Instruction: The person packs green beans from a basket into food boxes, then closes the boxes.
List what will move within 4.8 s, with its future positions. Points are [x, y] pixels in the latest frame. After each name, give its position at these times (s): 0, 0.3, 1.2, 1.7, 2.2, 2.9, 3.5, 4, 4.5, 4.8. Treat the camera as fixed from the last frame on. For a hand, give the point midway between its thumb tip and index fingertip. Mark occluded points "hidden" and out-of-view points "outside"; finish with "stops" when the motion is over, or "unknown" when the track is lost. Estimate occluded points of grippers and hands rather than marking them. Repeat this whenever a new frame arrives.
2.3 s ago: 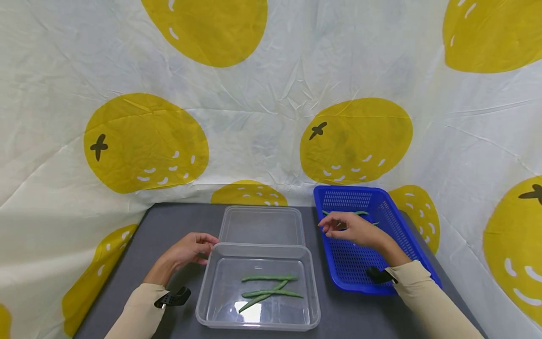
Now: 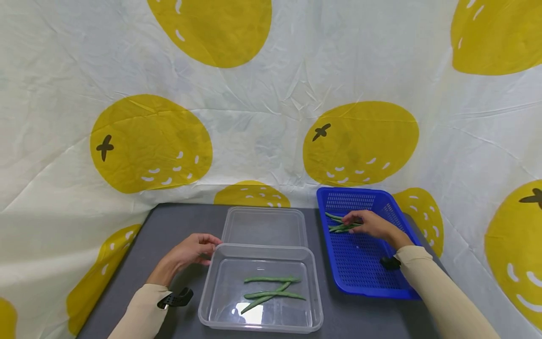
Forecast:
green bean: hidden hidden [352, 237] [351, 235] [352, 231] [349, 228] [338, 231] [326, 234] [315, 238] [309, 241]
right hand: [353, 228] [355, 229] [362, 236] [362, 235] [365, 234] [362, 232] [348, 235] [335, 237] [324, 241] [317, 245]

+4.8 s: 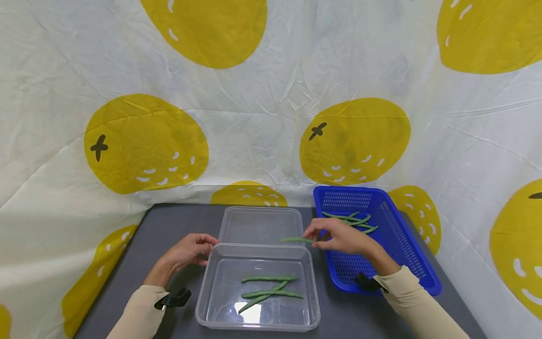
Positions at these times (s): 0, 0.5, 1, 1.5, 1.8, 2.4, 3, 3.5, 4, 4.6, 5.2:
green bean: [306, 240] [293, 249] [280, 259] [271, 287] stops
right hand: [314, 244] [303, 253] [292, 263] [298, 260] [307, 253] [324, 241] [338, 232] [346, 228] [350, 229] [357, 234] [362, 240]

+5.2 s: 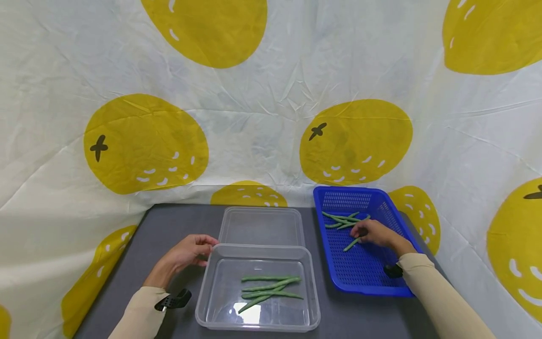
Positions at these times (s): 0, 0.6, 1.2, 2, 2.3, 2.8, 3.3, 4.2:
green bean: [358, 239] [358, 238] [357, 235] [354, 233] [353, 231] [348, 230] [339, 239] [318, 243]
right hand: [361, 240] [361, 241] [360, 236] [357, 233] [356, 232] [349, 230] [340, 236] [319, 244]

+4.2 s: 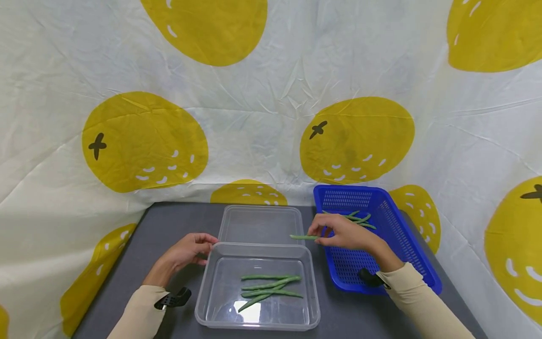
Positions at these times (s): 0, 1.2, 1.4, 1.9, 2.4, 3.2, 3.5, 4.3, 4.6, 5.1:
green bean: [317, 238] [287, 294] stops
right hand: [318, 242] [290, 264] [297, 256] [317, 239] [332, 226] [347, 222] [350, 224] [359, 228] [361, 229] [356, 226]

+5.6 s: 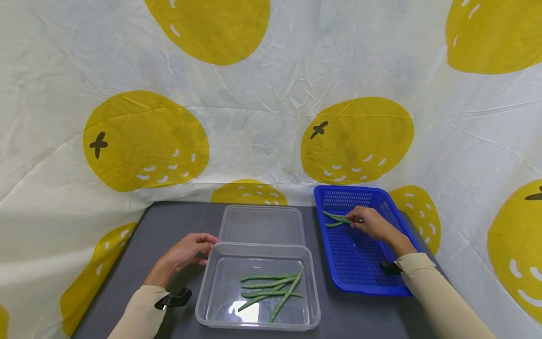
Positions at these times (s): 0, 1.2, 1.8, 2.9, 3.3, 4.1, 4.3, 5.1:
green bean: [354, 222] [347, 221] [333, 227] [304, 248] [291, 257] [272, 292] stops
right hand: [355, 223] [347, 222] [332, 229] [301, 252] [290, 262] [277, 262] [289, 252] [331, 220]

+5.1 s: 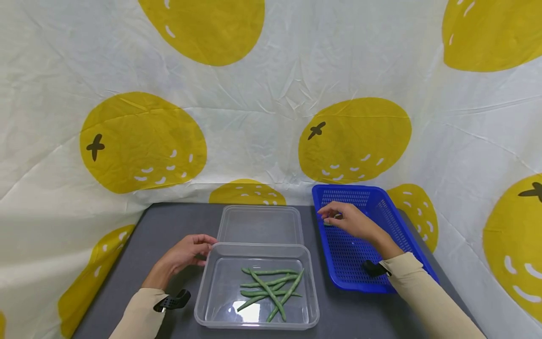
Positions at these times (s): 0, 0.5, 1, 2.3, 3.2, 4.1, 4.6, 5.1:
green bean: hidden hidden hidden [349, 230] [349, 222] [334, 224] [325, 230] [312, 240]
right hand: [328, 219] [340, 215] [344, 216] [351, 229] [350, 223] [334, 226] [323, 234] [313, 244]

